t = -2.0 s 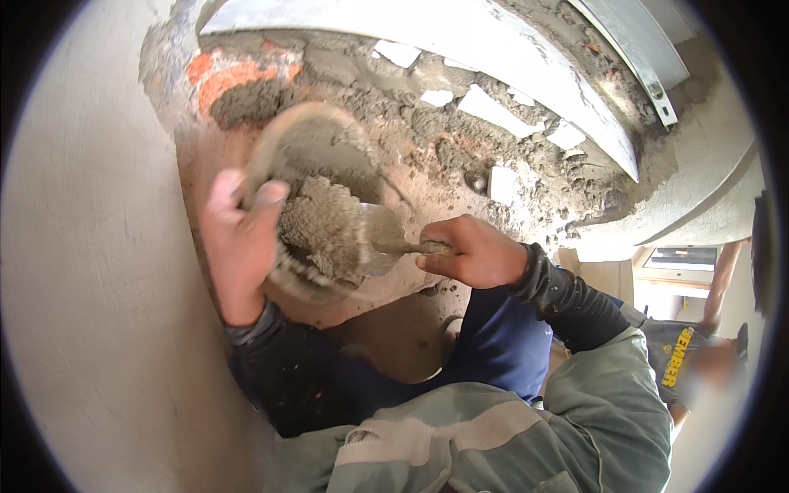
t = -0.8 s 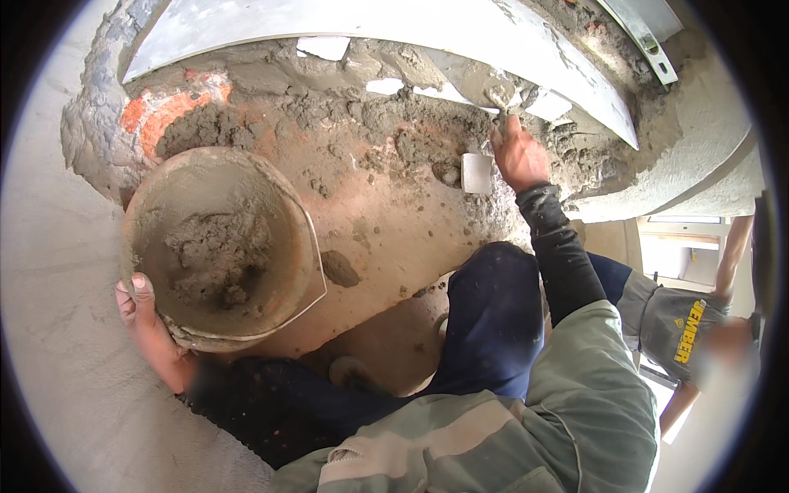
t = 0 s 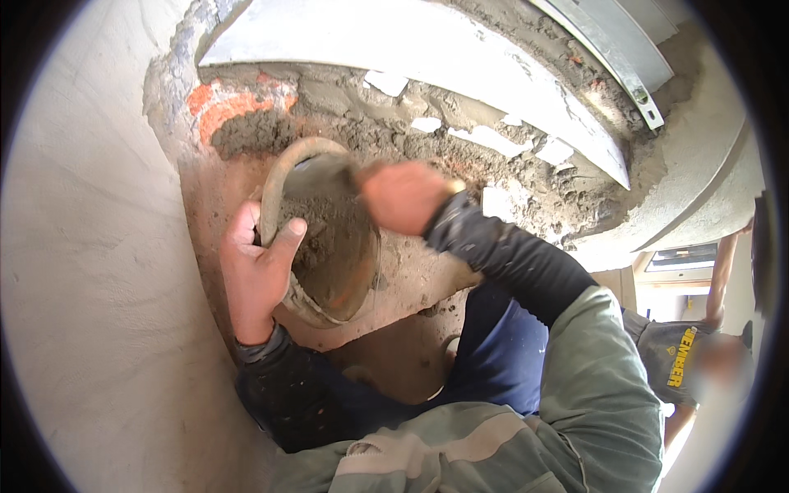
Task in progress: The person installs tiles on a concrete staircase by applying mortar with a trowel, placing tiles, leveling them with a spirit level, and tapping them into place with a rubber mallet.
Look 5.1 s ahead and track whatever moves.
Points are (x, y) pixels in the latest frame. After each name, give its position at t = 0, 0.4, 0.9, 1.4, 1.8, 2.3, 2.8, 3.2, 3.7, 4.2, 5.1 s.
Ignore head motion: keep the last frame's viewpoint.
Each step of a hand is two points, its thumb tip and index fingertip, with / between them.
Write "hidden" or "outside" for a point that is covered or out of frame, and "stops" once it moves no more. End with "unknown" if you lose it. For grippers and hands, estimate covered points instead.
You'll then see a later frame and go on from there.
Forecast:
mortar bucket with wire handle: (318, 232) (304, 242) (316, 236) (302, 232) (301, 231) (294, 236) (280, 241) (283, 238) (286, 244) (306, 240) (262, 266)
steel trowel with wooden handle: (351, 185) (361, 184) (346, 283) (456, 279) (527, 193) (533, 157) (547, 177) (513, 154) (550, 184) (363, 189) (449, 329)
left hand: (293, 218)/(279, 223) (292, 229)/(279, 229) (297, 215)/(285, 223) (239, 230)/(231, 242) (228, 223)/(219, 239) (214, 226)/(214, 224) (195, 241)/(195, 225) (203, 237)/(196, 226) (229, 229)/(217, 215) (312, 226)/(299, 229) (208, 270)/(200, 290)
right hand: (378, 208)/(385, 193) (394, 213)/(402, 203) (370, 296)/(396, 305) (501, 302)/(501, 284) (556, 216)/(559, 217) (535, 188)/(544, 189) (545, 203)/(550, 210) (525, 185)/(531, 191) (551, 209)/(554, 218) (395, 218)/(409, 211) (501, 311)/(500, 299)

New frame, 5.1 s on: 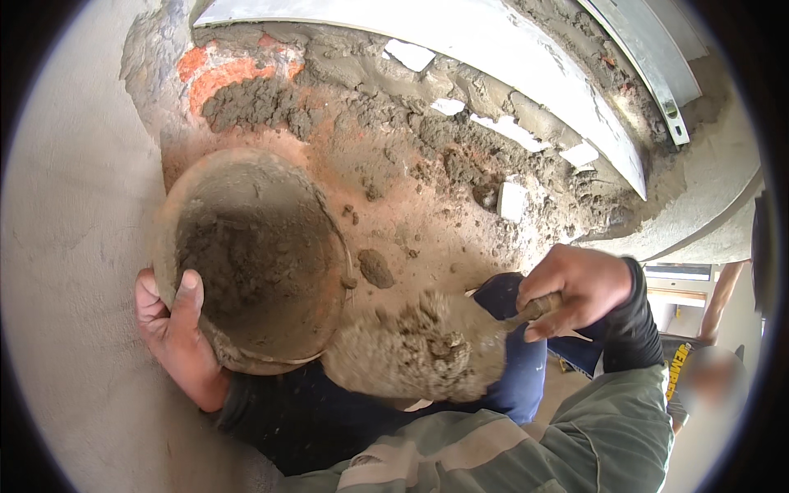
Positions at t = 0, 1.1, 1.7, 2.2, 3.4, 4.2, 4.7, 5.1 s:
mortar bucket with wire handle: (253, 261) (264, 253) (265, 251) (258, 253) (388, 242) (382, 255) (302, 206) (296, 200)
steel trowel with wooden handle: (469, 343) (500, 132) (474, 129) (530, 140) (380, 237) (368, 310) (554, 275) (564, 215)
left hand: (186, 267)/(178, 290) (180, 243)/(177, 252) (182, 239)/(177, 223) (171, 250)/(168, 238) (353, 238)/(342, 220) (337, 238)/(316, 240) (203, 218)/(208, 230) (195, 209)/(202, 213)
right hand: (528, 328)/(527, 313) (495, 155)/(509, 160) (487, 161)/(498, 150) (540, 171)/(541, 172) (414, 277)/(421, 270) (386, 345)/(398, 351) (533, 320)/(525, 312) (549, 213)/(551, 218)

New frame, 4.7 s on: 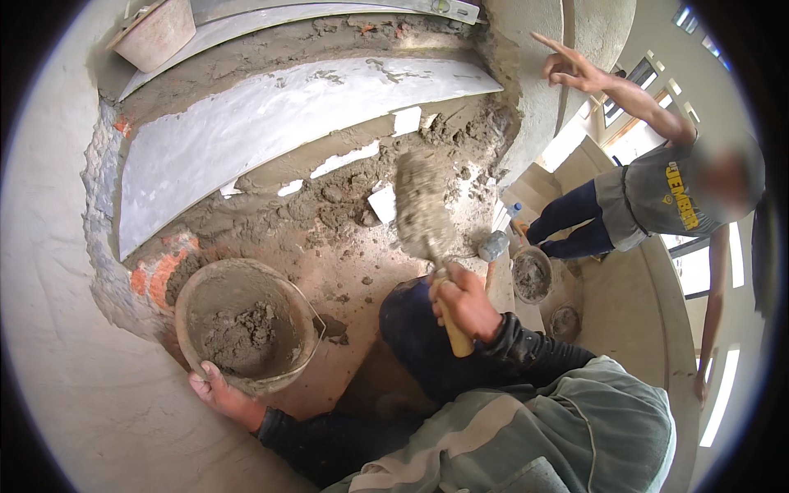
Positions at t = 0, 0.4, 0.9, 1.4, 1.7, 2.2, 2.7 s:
mortar bucket with wire handle: (245, 325) (242, 324) (240, 330) (241, 325) (237, 331) (238, 329) (263, 311)
steel trowel with wooden handle: (432, 240) (433, 176) (450, 171) (435, 146) (478, 121) (436, 140) (395, 208)
left hand: (201, 365)/(209, 369) (195, 363)/(202, 363) (195, 374)/(192, 367) (192, 364)/(195, 359) (190, 373)/(191, 366) (191, 368)/(193, 364) (237, 334)/(235, 342)
right hand: (439, 285)/(432, 283) (418, 188)/(427, 187) (462, 198)/(471, 191) (460, 145)/(463, 133) (491, 135)/(498, 128) (460, 147)/(470, 140) (435, 229)/(437, 214)

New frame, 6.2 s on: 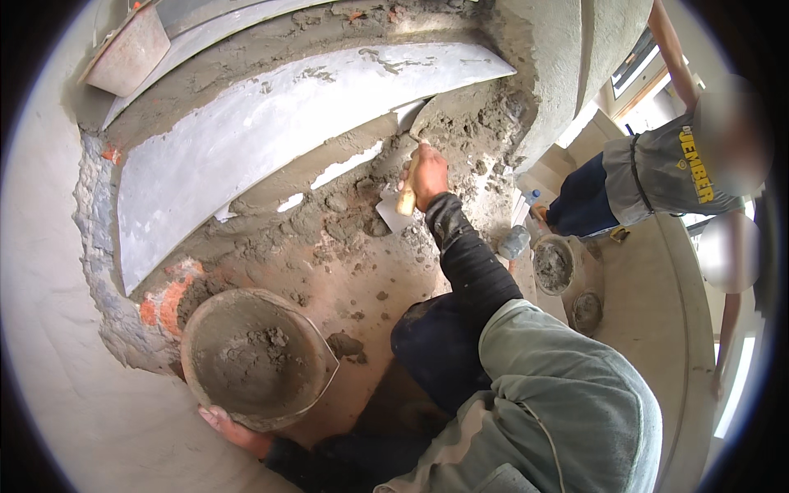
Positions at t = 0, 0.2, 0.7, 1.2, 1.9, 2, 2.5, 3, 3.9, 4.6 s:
steel trowel with wooden handle: (419, 129) (416, 139) (330, 304) (302, 347) (300, 389) (298, 384) (414, 311) (448, 189) (461, 139) (495, 181)
left hand: (221, 411)/(205, 405) (224, 405)/(217, 397) (238, 392)/(232, 384) (249, 389)/(245, 396) (241, 394)/(238, 395) (234, 398)/(234, 397) (223, 400)/(223, 400) (212, 395)/(215, 388) (209, 406)/(201, 391) (209, 408)/(206, 396)
right hand: (423, 145)/(415, 155) (403, 157)/(401, 170) (382, 337)/(389, 316) (332, 338)/(328, 328) (338, 402)/(348, 398) (338, 394)/(343, 392) (467, 308)/(477, 287) (487, 188)/(494, 181) (490, 154)/(494, 149) (525, 201)/(518, 194)

